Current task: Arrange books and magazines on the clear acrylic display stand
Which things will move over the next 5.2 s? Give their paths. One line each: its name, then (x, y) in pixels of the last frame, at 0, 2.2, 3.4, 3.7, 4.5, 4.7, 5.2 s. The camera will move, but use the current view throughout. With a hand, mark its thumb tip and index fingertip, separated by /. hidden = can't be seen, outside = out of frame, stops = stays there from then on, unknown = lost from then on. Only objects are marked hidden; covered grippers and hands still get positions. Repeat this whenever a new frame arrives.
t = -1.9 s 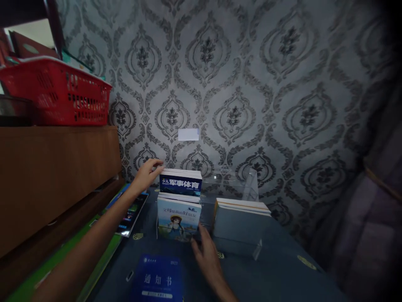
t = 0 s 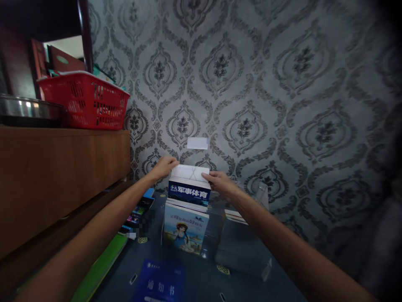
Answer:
white booklet with gray lines: (190, 174) (202, 165) (249, 154) (243, 157) (228, 169) (227, 169) (227, 184)
left hand: (179, 162)/(173, 168) (192, 158)/(185, 159) (198, 182)/(196, 185) (200, 178)/(197, 176) (209, 186)/(192, 193) (210, 184)/(190, 192) (208, 184)/(194, 190)
right hand: (199, 174)/(201, 179) (217, 166)/(222, 174) (268, 151)/(267, 161) (262, 154)/(263, 165) (243, 166)/(248, 176) (242, 165)/(247, 174) (239, 178)/(244, 185)

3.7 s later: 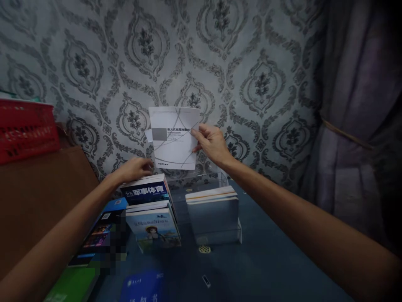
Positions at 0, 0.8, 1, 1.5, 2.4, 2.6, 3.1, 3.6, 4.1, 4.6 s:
white booklet with gray lines: (175, 138) (169, 156) (168, 156) (176, 170) (143, 168) (143, 168) (142, 167) (142, 168) (141, 171) (140, 173)
left hand: (153, 173)/(153, 171) (157, 180)/(145, 193) (157, 178)/(145, 192) (157, 178)/(148, 189) (131, 177)/(125, 181) (131, 177)/(125, 182) (127, 181)/(125, 183) (125, 186)/(126, 183) (125, 195)/(131, 189) (122, 190)/(125, 190)
right hand: (187, 129)/(197, 139) (179, 148)/(191, 155) (179, 147)/(189, 153) (183, 161)/(193, 164) (152, 181)/(155, 183) (154, 184)/(156, 186) (155, 186)/(156, 185) (160, 187)/(159, 185) (165, 190)/(161, 189) (163, 189)/(161, 190)

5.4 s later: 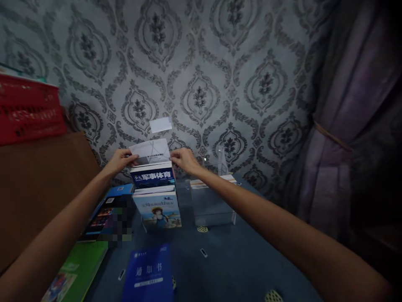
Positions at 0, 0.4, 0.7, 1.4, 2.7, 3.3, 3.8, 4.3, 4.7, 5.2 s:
Earth cover book with black back: (109, 216) (109, 216) (109, 216) (101, 219) (93, 222) (82, 239) outside outside outside outside
left hand: (140, 157)/(138, 158) (142, 157)/(140, 156) (140, 158)/(138, 156) (113, 212)/(109, 207) (79, 230)/(80, 220) (74, 248)/(81, 234) (100, 299)/(113, 289) outside/(121, 284) (116, 299)/(117, 272) (119, 300)/(122, 285)
right hand: (170, 159)/(169, 162) (173, 161)/(172, 164) (167, 160)/(167, 165) (166, 154)/(169, 161) (111, 243)/(119, 238) (111, 255)/(121, 249) (155, 269)/(148, 268) (147, 285)/(137, 278) (131, 283)/(130, 261) (154, 273)/(154, 250)

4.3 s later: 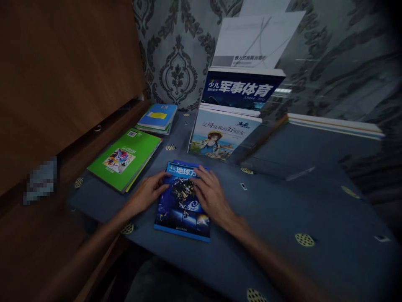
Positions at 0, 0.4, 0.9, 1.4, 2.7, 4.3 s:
left hand: (169, 185)/(172, 177) (170, 183)/(167, 169) (171, 185)/(171, 178) (196, 241)/(210, 230) (178, 232)/(184, 200) (120, 165)/(106, 160)
right hand: (195, 186)/(185, 179) (179, 179)/(177, 166) (198, 181)/(198, 167) (201, 183)/(202, 169) (204, 189)/(203, 176) (138, 177)/(141, 166)

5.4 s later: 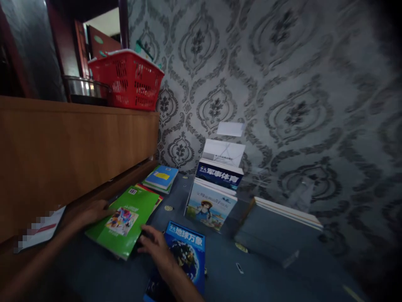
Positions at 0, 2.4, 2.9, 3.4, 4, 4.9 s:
blue book with yellow heart: (161, 176) (162, 175) (158, 196) (160, 206) (171, 210) (182, 272)
right hand: (139, 236)/(138, 227) (166, 190)/(167, 188) (165, 194)/(167, 194) unknown

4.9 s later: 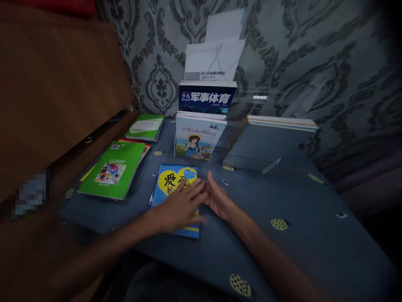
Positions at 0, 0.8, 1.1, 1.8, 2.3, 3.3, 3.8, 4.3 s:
blue book with yellow heart: (176, 198) (171, 194) (171, 196) (171, 196) (168, 190) (169, 186) stops
green cartoon puzzle book: (145, 127) (145, 127) (145, 127) (145, 127) (145, 127) (143, 125) (132, 159) (160, 143)
left hand: (205, 221)/(209, 194) (154, 192)/(159, 176) (153, 192)/(159, 177) (155, 190)/(159, 176) (156, 175)/(160, 171) (132, 124)/(128, 123) (105, 159)/(110, 163) (113, 145)/(114, 156)
right hand: (205, 172)/(191, 181) (181, 186)/(187, 180) (181, 187)/(187, 181) (183, 182)/(186, 181) (177, 184)/(173, 174) (173, 181)/(171, 171) (161, 169)/(156, 153) (162, 158)/(163, 162)

